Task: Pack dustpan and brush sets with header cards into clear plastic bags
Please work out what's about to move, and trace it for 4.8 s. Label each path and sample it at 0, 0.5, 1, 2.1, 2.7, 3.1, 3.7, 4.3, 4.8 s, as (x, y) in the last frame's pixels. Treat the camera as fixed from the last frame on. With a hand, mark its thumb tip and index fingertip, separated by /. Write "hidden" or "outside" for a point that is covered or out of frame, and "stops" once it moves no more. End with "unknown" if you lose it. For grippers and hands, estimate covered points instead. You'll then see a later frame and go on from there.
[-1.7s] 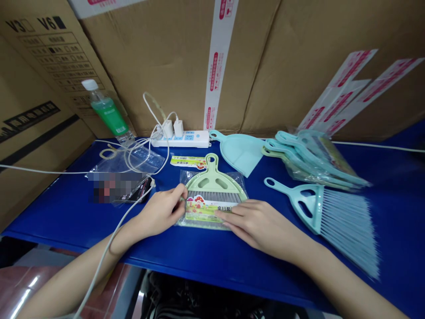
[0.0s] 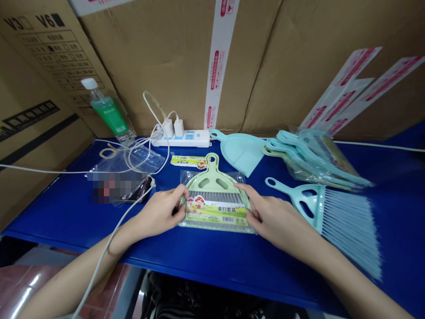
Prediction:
right hand: (251, 208)/(234, 187) (250, 208)/(236, 188) (252, 209)/(235, 191) (253, 209)/(234, 194) (248, 202)/(233, 190) (226, 221)/(216, 215) (226, 222)/(216, 213) (230, 212)/(230, 211) (230, 211)/(232, 213)

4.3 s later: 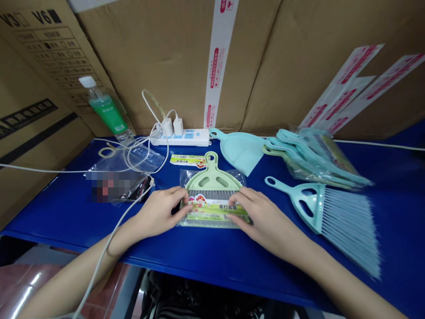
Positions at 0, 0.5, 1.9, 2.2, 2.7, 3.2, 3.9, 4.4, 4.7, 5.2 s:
green dustpan and brush set in clear bag with header card: (212, 195) (212, 195) (212, 195) (212, 195) (213, 195) (213, 196) (214, 195) (216, 186) (215, 185) (226, 189)
left hand: (190, 204)/(185, 209) (188, 205)/(186, 210) (189, 205)/(186, 208) (192, 207)/(186, 207) (190, 207)/(185, 211) (190, 209)/(185, 211) (184, 201)/(183, 206) (191, 210)/(190, 217) (195, 221)/(192, 226) (185, 203)/(189, 204)
right hand: (230, 211)/(230, 210) (229, 210)/(232, 212) (229, 210)/(230, 213) (229, 210)/(230, 213) (230, 206)/(231, 214) (232, 202)/(232, 207) (248, 199)/(244, 197) (241, 181)/(235, 172) (230, 187)/(229, 175) (243, 178)/(240, 174)

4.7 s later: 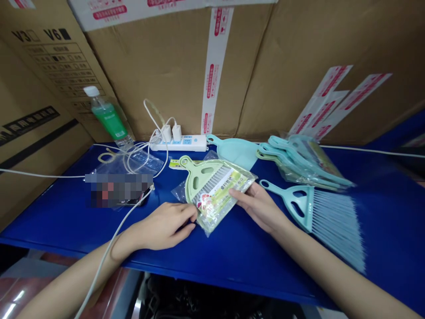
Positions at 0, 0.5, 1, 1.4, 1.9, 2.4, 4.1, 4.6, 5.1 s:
green dustpan and brush set in clear bag with header card: (212, 188) (223, 191) (223, 191) (228, 190) (224, 191) (225, 190) hidden (315, 149) (312, 146)
left hand: (194, 223)/(192, 227) (184, 205)/(188, 207) (183, 203)/(188, 204) (185, 196)/(185, 177) (184, 195)/(186, 180) (185, 196)/(187, 181) (186, 199)/(193, 194) stops
right hand: (227, 190)/(226, 178) (238, 181)/(236, 178) (232, 189)/(232, 174) (235, 185)/(233, 174) (239, 181)/(232, 173) (234, 185)/(232, 176) unknown

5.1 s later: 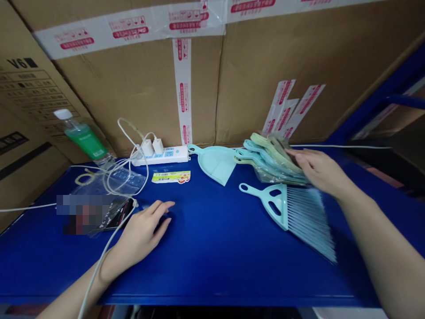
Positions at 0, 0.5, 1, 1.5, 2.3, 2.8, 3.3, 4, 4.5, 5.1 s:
left hand: (167, 216)/(175, 206) (168, 216)/(175, 208) (167, 216)/(175, 212) stops

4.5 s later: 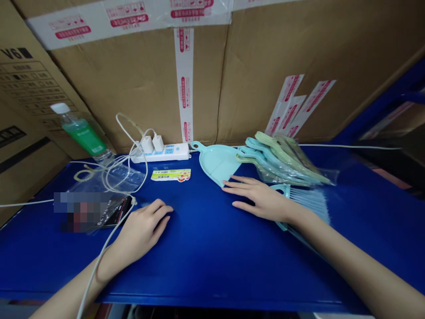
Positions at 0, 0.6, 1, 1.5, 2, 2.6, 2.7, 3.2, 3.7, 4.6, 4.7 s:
light blue dustpan: (218, 163) (218, 165) (218, 167) (218, 175) (210, 186) (205, 203) stops
left hand: (167, 214)/(172, 213) (167, 214)/(172, 213) (167, 214)/(173, 213) (167, 214)/(173, 213) (167, 214)/(173, 212) (164, 211)/(172, 199) (163, 209)/(170, 199) (164, 211)/(171, 205) stops
right hand: (230, 204)/(219, 191) (229, 207)/(213, 195) (226, 213)/(212, 198) (226, 222)/(209, 206) (230, 233)/(211, 226) (236, 247)/(216, 244) (237, 247)/(217, 245) (236, 245)/(218, 244) (235, 244)/(218, 244) (228, 221)/(217, 222) (228, 220)/(217, 222)

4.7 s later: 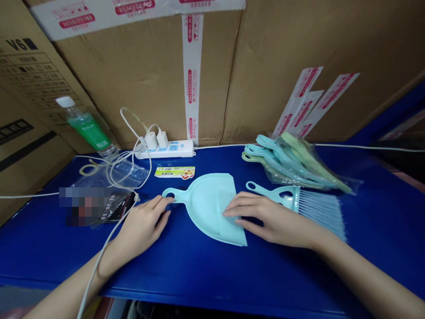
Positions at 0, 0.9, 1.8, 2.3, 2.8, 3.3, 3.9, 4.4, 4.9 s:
light blue dustpan: (210, 205) (213, 203) (224, 238) (222, 239) (222, 238) (217, 226) stops
light blue hand brush: (297, 203) (297, 203) (297, 203) (297, 203) (297, 203) (294, 221) (294, 221) (294, 224) (283, 229)
left hand: (167, 209)/(174, 203) (172, 216)/(174, 219) (176, 225)/(172, 235) (176, 225)/(171, 234) (177, 224)/(172, 233) (173, 220)/(169, 229) stops
right hand: (234, 221)/(222, 222) (228, 218)/(215, 203) (228, 216)/(215, 205) (231, 215)/(224, 213) (237, 204)/(240, 208) (253, 188)/(254, 195) (258, 186)/(258, 192) (254, 190)/(244, 188) (245, 198)/(232, 192)

